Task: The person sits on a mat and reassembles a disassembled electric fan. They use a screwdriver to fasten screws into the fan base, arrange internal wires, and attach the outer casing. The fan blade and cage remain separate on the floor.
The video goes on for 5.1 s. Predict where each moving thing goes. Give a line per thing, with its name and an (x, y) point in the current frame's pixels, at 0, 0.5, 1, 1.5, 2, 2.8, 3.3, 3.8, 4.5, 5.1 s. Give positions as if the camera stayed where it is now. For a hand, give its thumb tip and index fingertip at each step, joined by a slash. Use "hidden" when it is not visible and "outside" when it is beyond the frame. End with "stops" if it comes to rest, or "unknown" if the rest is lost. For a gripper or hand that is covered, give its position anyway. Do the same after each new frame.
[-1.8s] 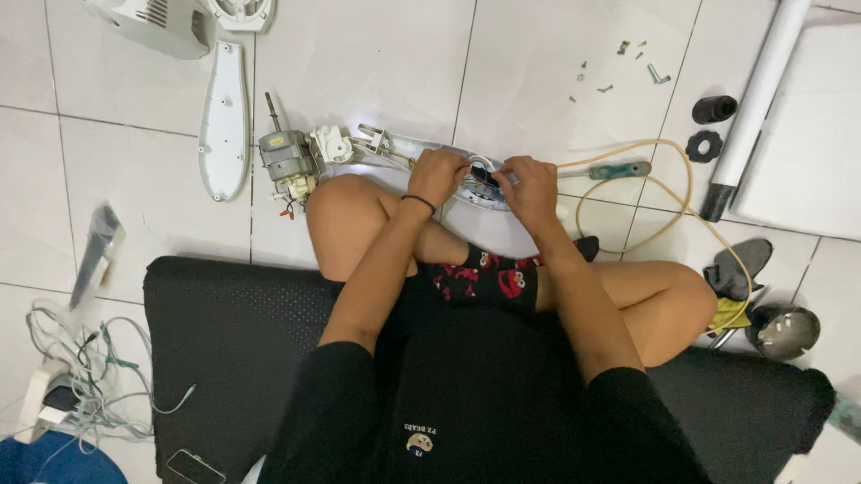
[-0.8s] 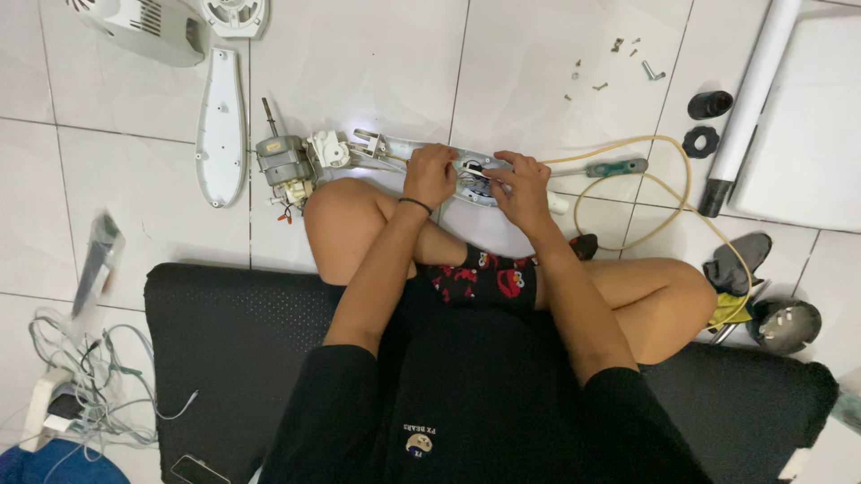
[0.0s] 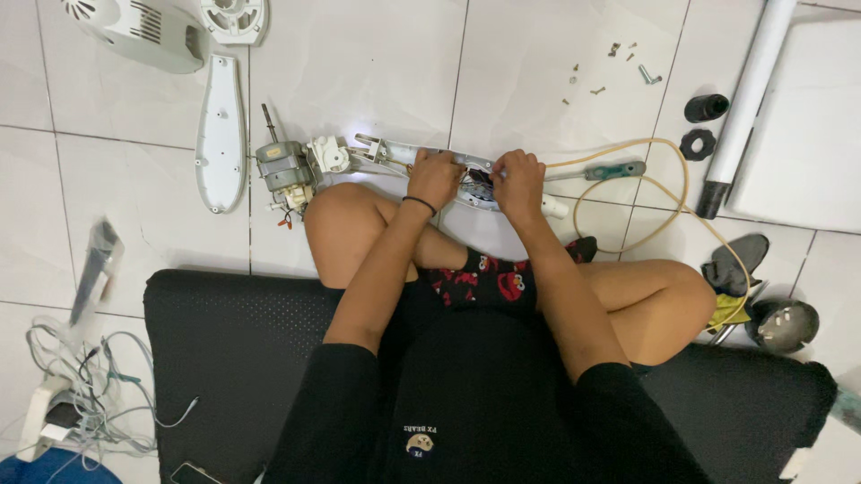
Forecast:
left hand: (458, 174)/(461, 174) (446, 170)/(459, 156) (441, 180)/(452, 162) (464, 206)/(465, 191) (471, 209)/(469, 201) (386, 140)/(382, 126) (359, 167)/(362, 133) (357, 159)/(366, 131) (354, 150)/(365, 145) (354, 155)/(358, 128)
right hand: (493, 176)/(497, 169) (499, 181)/(504, 169) (528, 210)/(530, 190) (506, 219)/(510, 192) (507, 217)/(508, 189) (537, 210)/(551, 181) (542, 200)/(546, 172) (553, 180)/(556, 150) (554, 179)/(563, 153) (551, 181)/(562, 155)

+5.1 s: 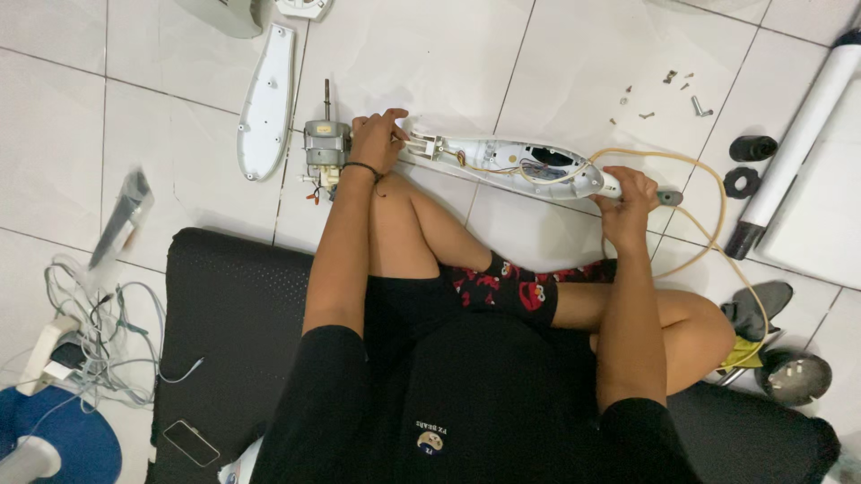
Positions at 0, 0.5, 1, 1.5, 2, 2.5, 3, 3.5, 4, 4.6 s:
green-handled screwdriver: (665, 198) (665, 198) (665, 198) (665, 198) (665, 198) (665, 198) (635, 205) (657, 239) (573, 223) (548, 201)
left hand: (397, 144)/(406, 117) (402, 143)/(406, 121) (374, 126)/(389, 99) (419, 143)/(424, 111) (465, 180)/(474, 126) (458, 182)/(473, 143) (458, 178)/(469, 138) (514, 198)/(518, 144) (511, 191)/(521, 154) (509, 180)/(516, 153)
right hand: (588, 197)/(604, 172) (587, 198)/(603, 172) (587, 200)/(603, 174) (587, 200)/(601, 170) (588, 198)/(608, 167) (592, 196)/(609, 172) (647, 214)/(641, 201) (661, 256)/(674, 236) (575, 239)/(581, 221) (550, 212)/(551, 201)

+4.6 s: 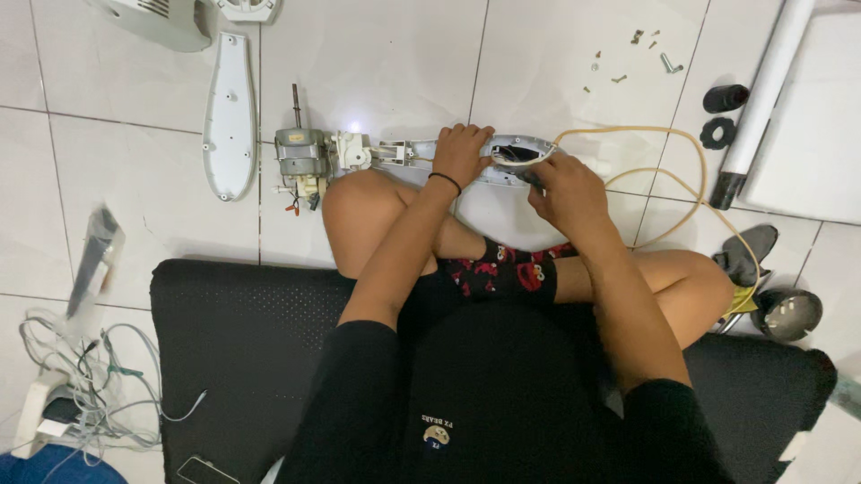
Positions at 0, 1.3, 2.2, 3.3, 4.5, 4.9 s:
white fan neck housing with motor and cord: (448, 156) (444, 138) (446, 132) stops
green-handled screwdriver: (530, 176) (548, 181) (529, 153) (516, 145) (589, 131) (586, 127)
left hand: (489, 161)/(492, 132) (477, 119)/(458, 110) stops
right hand: (534, 187)/(534, 175) (549, 200)/(563, 185) (522, 172)/(531, 158) (513, 161)/(511, 152) (571, 152)/(577, 138) (576, 150)/(571, 137)

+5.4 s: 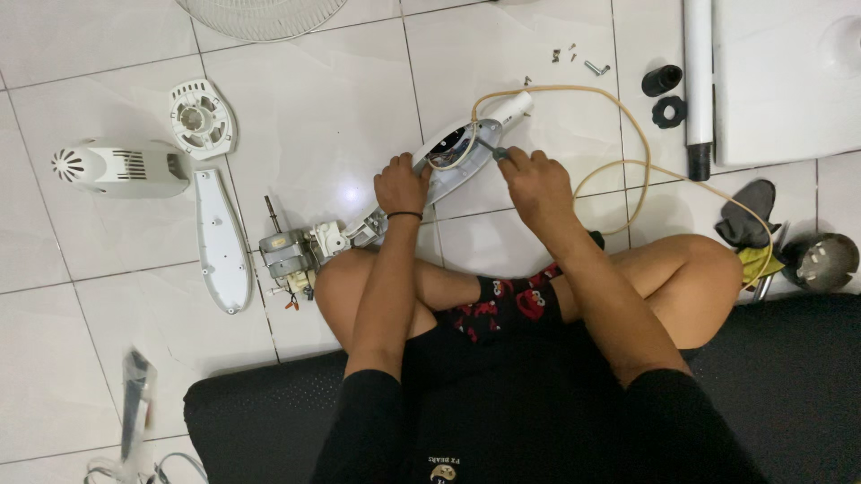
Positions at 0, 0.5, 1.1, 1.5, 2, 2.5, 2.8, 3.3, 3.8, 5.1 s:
green-handled screwdriver: (499, 155) (500, 151) (499, 154) (501, 156) (580, 192) (594, 148) (597, 144) (588, 150) (600, 157) (586, 177)
left hand: (430, 166)/(410, 163) (429, 165)/(410, 166) (430, 167)/(411, 165) (430, 167)/(411, 165) (447, 192)/(429, 176) (447, 195)/(432, 166) (448, 185)/(439, 156) (449, 191)/(443, 168) (464, 200)/(463, 183) (470, 208)/(473, 196)
right hand: (513, 172)/(507, 166) (508, 162)/(506, 152) (516, 166)/(514, 156) (512, 167)/(522, 164) (595, 206)/(608, 190) (606, 163)/(621, 149) (609, 162)/(623, 149) (595, 171)/(614, 155) (609, 170)/(626, 162) (597, 183)/(604, 169)

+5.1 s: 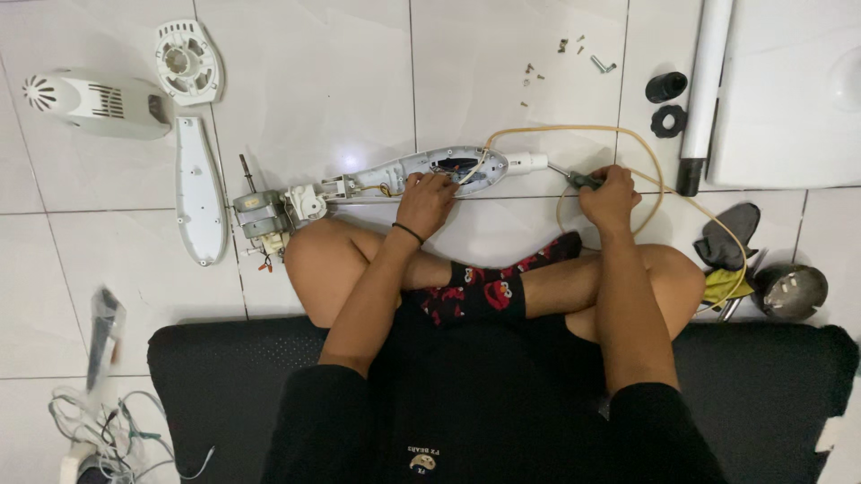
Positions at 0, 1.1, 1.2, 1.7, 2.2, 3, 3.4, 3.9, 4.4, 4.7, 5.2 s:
white fan neck housing with motor and cord: (397, 177) (395, 178) (393, 178) (393, 178) (388, 178) (388, 191) (384, 183) (393, 186) (436, 146) (435, 140) (476, 165)
left hand: (451, 200)/(456, 188) (432, 208)/(429, 169) (384, 191)/(376, 158) (248, 242)/(224, 233) (275, 231)/(235, 222) (285, 228)/(239, 219) (287, 226)/(236, 214) (287, 204)/(244, 201) (327, 146)/(276, 131) (328, 147)/(277, 137) (402, 197)/(378, 169)
right hand: (586, 190)/(595, 176) (572, 182)/(574, 170) (546, 188)/(547, 173) (530, 193)/(533, 173) (533, 194)/(538, 178) (517, 201)/(534, 166) (528, 184)/(541, 155) (532, 178)/(542, 150) (580, 163)/(596, 133) (578, 162)/(600, 126) (591, 171)/(597, 168)

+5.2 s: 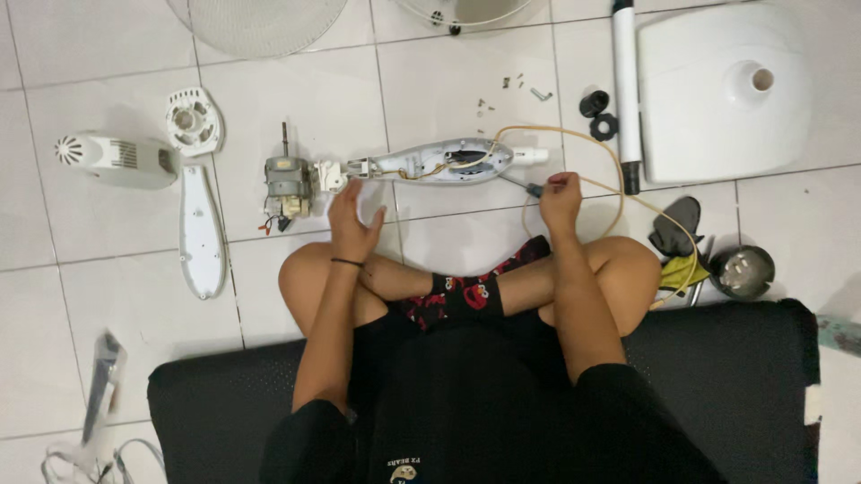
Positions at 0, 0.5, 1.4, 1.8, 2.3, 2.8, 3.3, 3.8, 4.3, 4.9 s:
long white plastic cover panel: (202, 233) (202, 233) (235, 184) (241, 209) (297, 191) (518, 232) (521, 228) (521, 224) (518, 225) (520, 208)
left hand: (381, 209)/(358, 184) (424, 220)/(410, 197) (268, 227)/(211, 217) (273, 257)/(224, 264) (343, 264)/(304, 239) (474, 281)/(459, 227) (475, 275)/(451, 221) (465, 252)/(456, 232) (459, 241)/(463, 230) (418, 231)/(454, 220)
right hand: (550, 181)/(554, 178) (518, 219)/(522, 209) (553, 231)/(554, 226) (554, 216)/(556, 207) (519, 254)/(516, 243) (561, 221)/(560, 207) (563, 220)/(561, 208) (557, 222)/(558, 213) (549, 225)/(550, 216) (561, 210)/(564, 200)

